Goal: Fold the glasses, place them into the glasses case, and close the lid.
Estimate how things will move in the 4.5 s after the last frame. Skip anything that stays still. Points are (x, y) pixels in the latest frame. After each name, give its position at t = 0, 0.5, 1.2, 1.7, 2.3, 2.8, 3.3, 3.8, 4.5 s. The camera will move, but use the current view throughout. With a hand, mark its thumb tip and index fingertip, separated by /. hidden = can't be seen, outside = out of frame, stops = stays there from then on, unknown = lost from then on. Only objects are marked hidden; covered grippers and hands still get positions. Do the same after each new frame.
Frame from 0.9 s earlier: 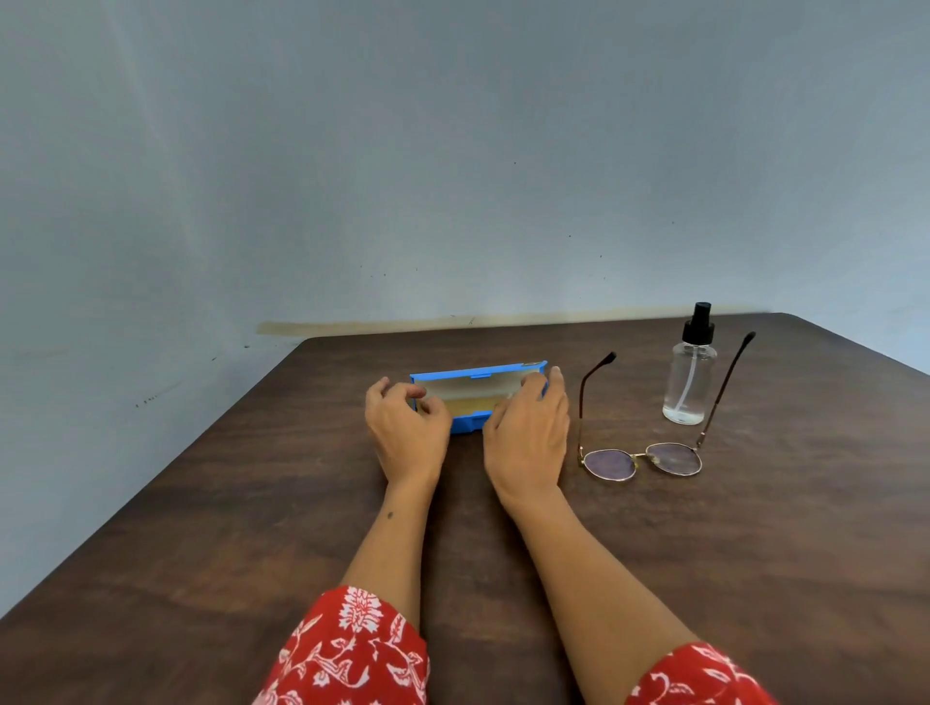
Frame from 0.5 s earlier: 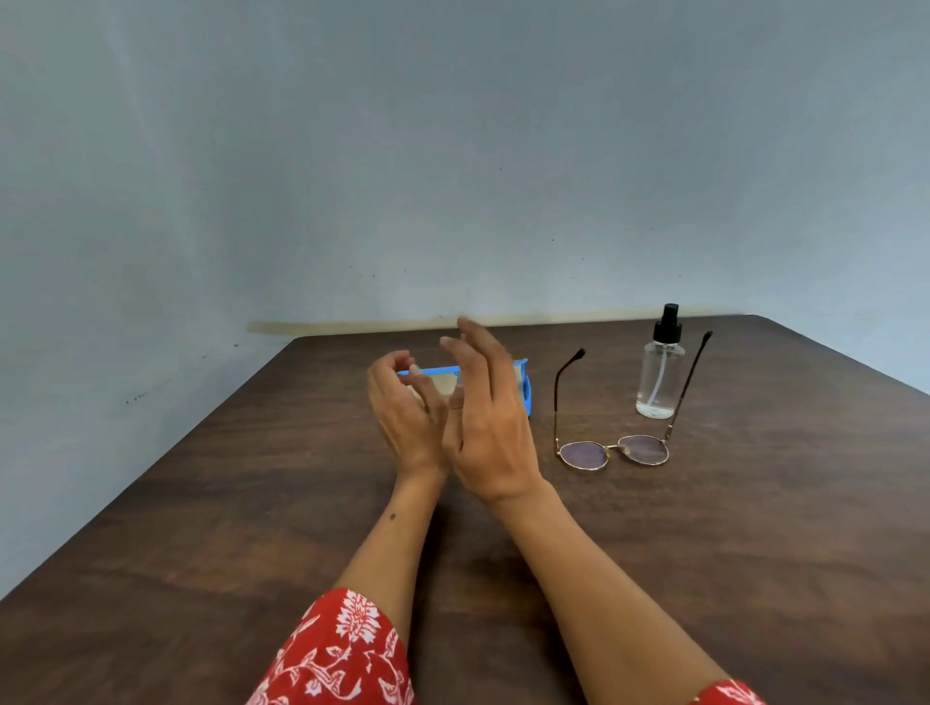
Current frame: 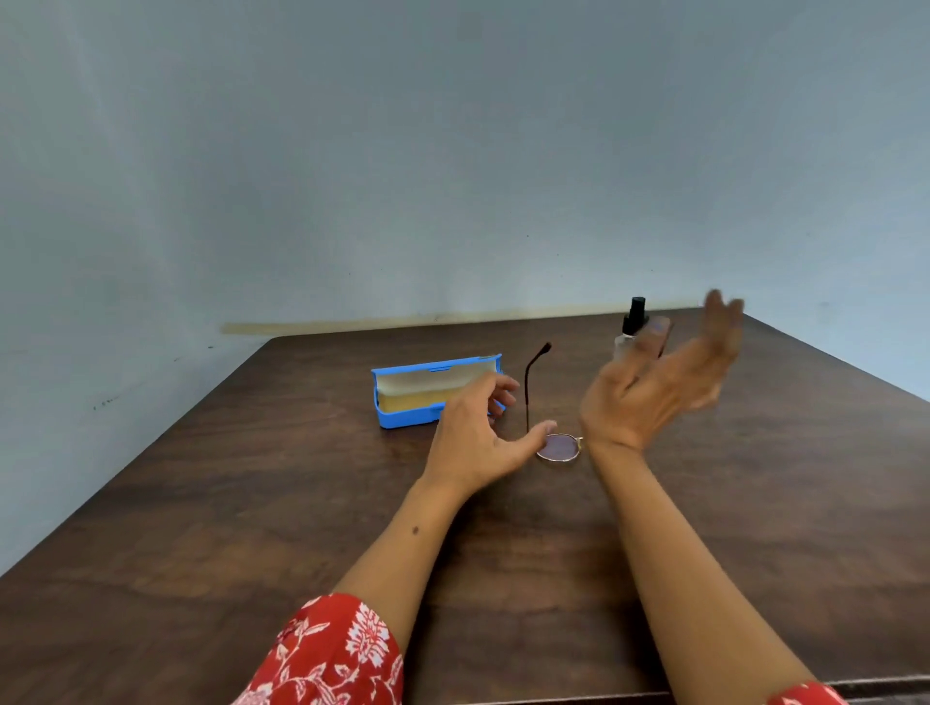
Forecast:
metal-framed glasses: (580, 439) (581, 436) (528, 427) (526, 428) (525, 429) (522, 421) (508, 407) (473, 386) (449, 389)
left hand: (554, 420)/(520, 388) (528, 429)/(526, 420) (477, 410)/(479, 391) (483, 416)/(487, 413) (479, 428)/(477, 405) (480, 418)/(476, 411) (462, 395)/(443, 401) (425, 371)/(420, 379) (401, 394)/(395, 390)
right hand: (670, 321)/(708, 296) (637, 394)/(636, 383) (588, 398)/(578, 384) (583, 399)/(577, 391) (558, 412)/(546, 408) (561, 411)/(561, 398) (562, 394)/(551, 401) (524, 399)/(519, 395) (498, 381)/(498, 377)

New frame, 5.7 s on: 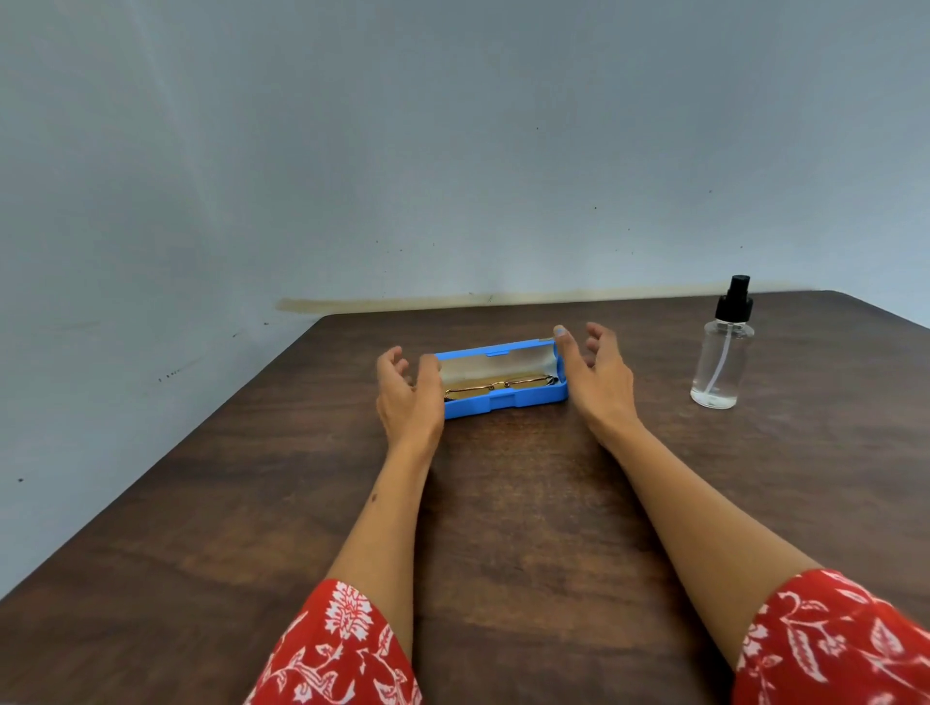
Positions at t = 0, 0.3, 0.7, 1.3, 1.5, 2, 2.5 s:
blue glasses case: (497, 379) (508, 380) (558, 389) stops
left hand: (430, 356)/(403, 346) (456, 335)/(425, 336) (512, 342)/(487, 348) (530, 372)/(492, 359) (530, 375)/(492, 361) (529, 374)/(499, 358) (523, 369)/(489, 350)
right hand: (559, 327)/(588, 321) (560, 321)/(559, 334) (599, 340)/(627, 348) (597, 371)/(615, 354) (594, 376)/(615, 356) (598, 376)/(631, 345) (682, 355)/(763, 340)

